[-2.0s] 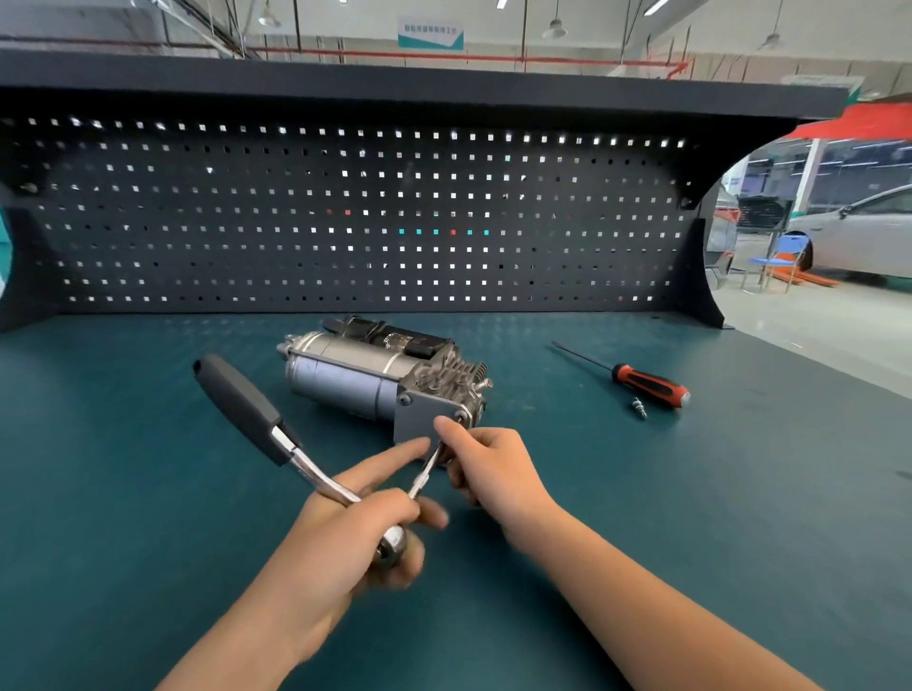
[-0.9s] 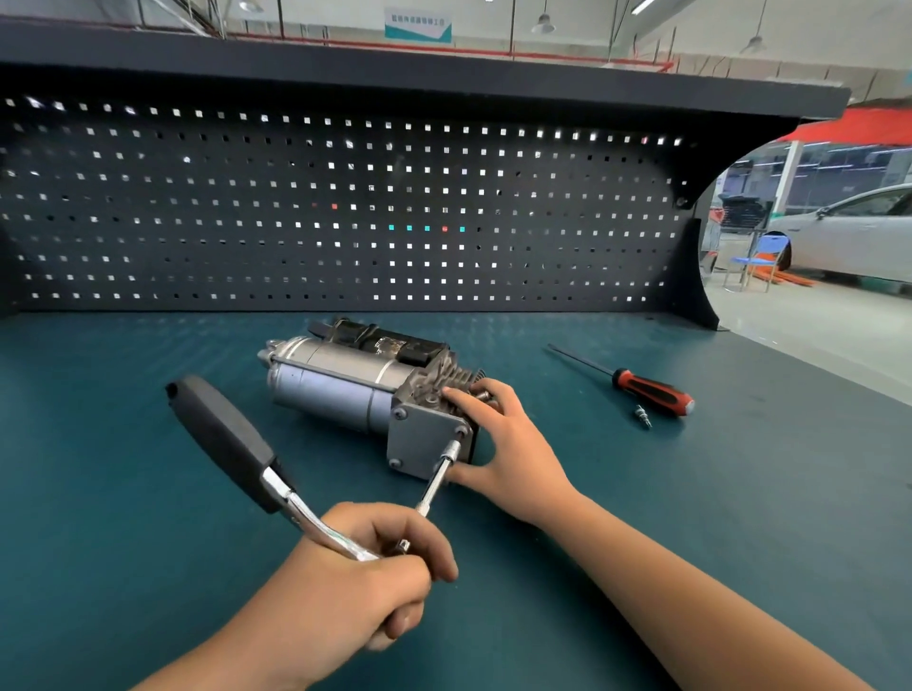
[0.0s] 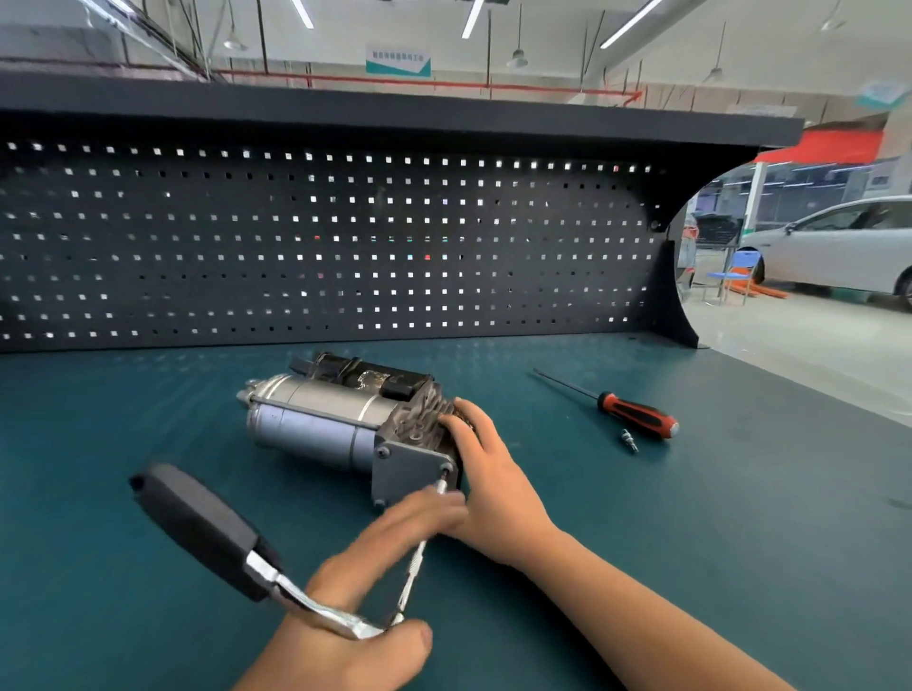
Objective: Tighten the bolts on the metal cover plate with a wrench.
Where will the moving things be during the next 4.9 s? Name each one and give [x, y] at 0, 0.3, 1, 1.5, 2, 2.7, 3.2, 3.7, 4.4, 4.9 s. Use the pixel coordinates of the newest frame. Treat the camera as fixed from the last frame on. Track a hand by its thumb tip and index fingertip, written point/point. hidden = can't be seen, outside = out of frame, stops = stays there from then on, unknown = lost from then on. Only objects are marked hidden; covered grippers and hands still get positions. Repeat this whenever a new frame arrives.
ratchet wrench with black handle and extension bar: [314, 610] [285, 575] [226, 502] [95, 540] [83, 585] outside [14, 513] [48, 531] [107, 536] [117, 553]
silver and black air compressor with metal cover plate: [356, 420] [353, 418] [346, 422] [327, 438] [324, 435] [369, 409] [386, 405] [374, 416] stops
right hand: [412, 507]/[432, 410] [398, 505]/[436, 409] [383, 507]/[428, 417] [346, 537]/[389, 430] [345, 523]/[386, 424] [406, 433]/[427, 383] [300, 437]/[336, 376] [342, 488]/[370, 391] [345, 483]/[389, 396] [346, 506]/[369, 403]

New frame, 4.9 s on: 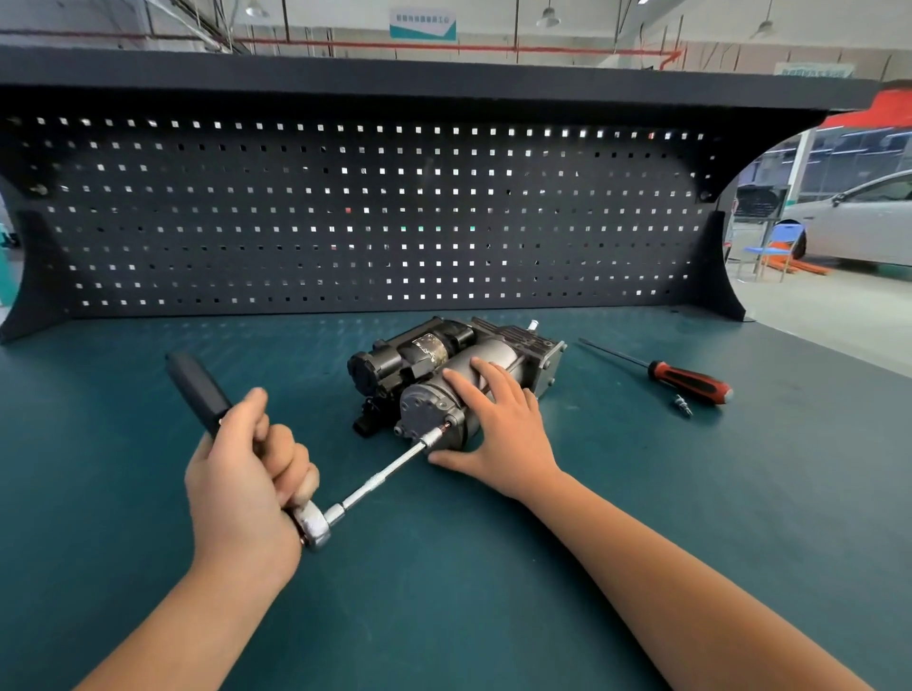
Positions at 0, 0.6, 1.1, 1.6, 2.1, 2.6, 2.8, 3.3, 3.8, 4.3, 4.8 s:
ratchet wrench with black handle and extension bar: [268, 476] [263, 472] [244, 464] [248, 471] [246, 471] [249, 475] [249, 473] [248, 475] [230, 470] [259, 487] [315, 520]
left hand: [260, 396]/[246, 448] [255, 396]/[235, 445] [236, 397]/[218, 443] [241, 401]/[224, 446] [236, 403]/[222, 448] [244, 413]/[225, 454] [252, 409]/[229, 447] [258, 414]/[226, 452] [231, 400]/[207, 448] [321, 463]/[291, 481] [366, 532]/[356, 503]
right hand: [427, 454]/[444, 363] [428, 452]/[445, 364] [428, 446]/[449, 360] [427, 446]/[448, 361] [427, 446]/[448, 361] [420, 443]/[439, 363] [416, 432]/[436, 362] [419, 427]/[442, 351] [423, 400]/[455, 342] [444, 402]/[472, 353] [398, 477]/[387, 437]

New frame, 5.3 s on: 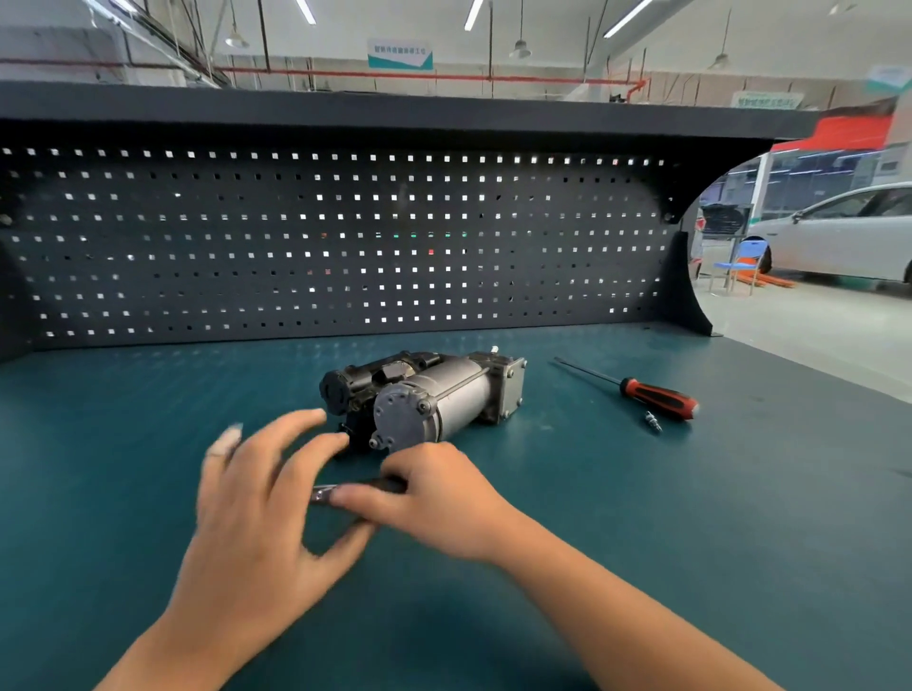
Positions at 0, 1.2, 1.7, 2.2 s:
ratchet wrench with black handle and extension bar: [325, 494] [632, 434] [636, 427] [624, 428]
left hand: [370, 506]/[334, 436] [370, 506]/[380, 480] [442, 398]/[438, 383] [426, 448]/[432, 424]
right hand: [325, 489]/[409, 503] [597, 419]/[601, 439] [596, 408]/[618, 420] [581, 389]/[584, 375]

